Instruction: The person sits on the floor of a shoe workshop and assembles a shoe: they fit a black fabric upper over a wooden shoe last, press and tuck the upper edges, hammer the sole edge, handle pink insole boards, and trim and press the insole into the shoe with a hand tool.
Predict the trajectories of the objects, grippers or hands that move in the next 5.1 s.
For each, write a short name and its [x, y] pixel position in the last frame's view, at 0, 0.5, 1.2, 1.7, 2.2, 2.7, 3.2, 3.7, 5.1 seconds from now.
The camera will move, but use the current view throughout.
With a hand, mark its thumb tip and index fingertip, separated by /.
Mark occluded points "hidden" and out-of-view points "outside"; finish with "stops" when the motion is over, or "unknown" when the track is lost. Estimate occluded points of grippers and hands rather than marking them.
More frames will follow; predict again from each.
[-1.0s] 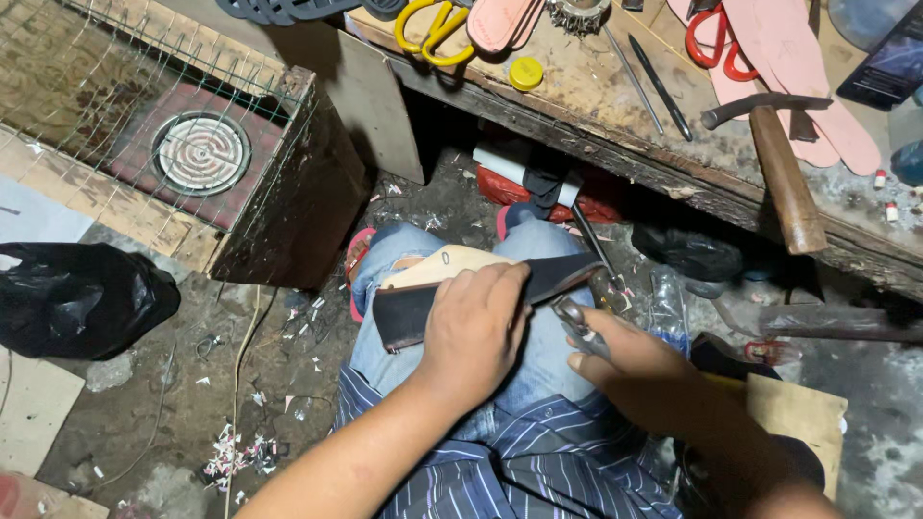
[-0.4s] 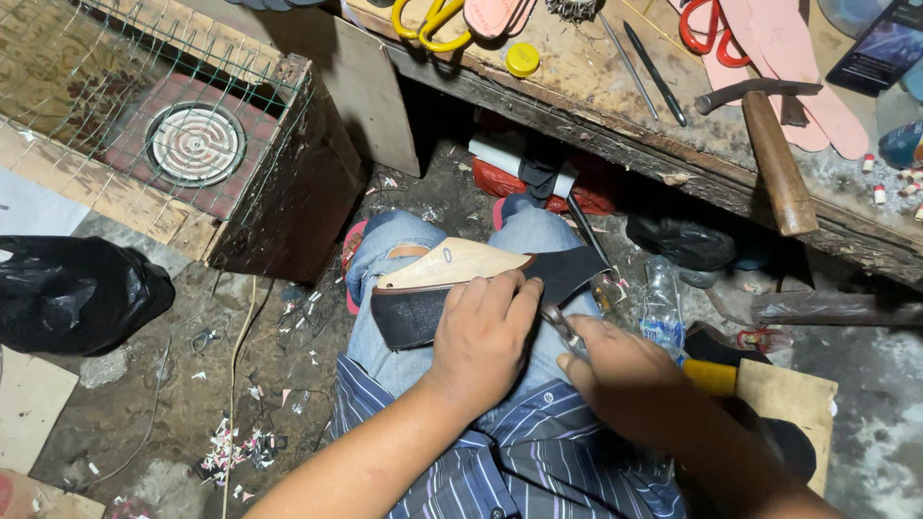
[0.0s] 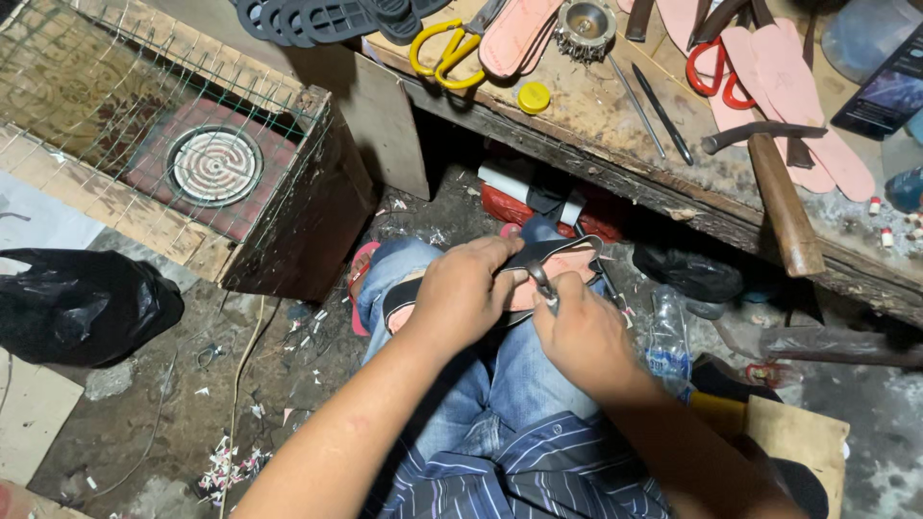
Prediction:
black shoe upper on wooden last: [493, 283] [486, 277] [493, 277] [547, 249] [505, 279] [489, 292] [529, 305] [442, 289] [478, 289]
metal lasting pliers: [547, 291] [531, 312] [575, 293] [629, 316] [607, 276] [584, 369] [562, 398] [439, 324] [472, 345]
left hand: [519, 280]/[518, 249] [514, 291]/[517, 247] [514, 290]/[518, 238] [555, 268]/[551, 216] [486, 283]/[470, 229] [455, 328]/[467, 280] [496, 373]/[514, 330] [400, 313]/[395, 283] [416, 339]/[431, 295]
right hand: [537, 303]/[559, 294] [541, 341]/[554, 325] [550, 317]/[566, 289] [580, 323]/[603, 305] [566, 280]/[585, 257] [553, 389]/[555, 345] [559, 428]/[532, 389] [440, 335]/[451, 308] [478, 374]/[495, 355]

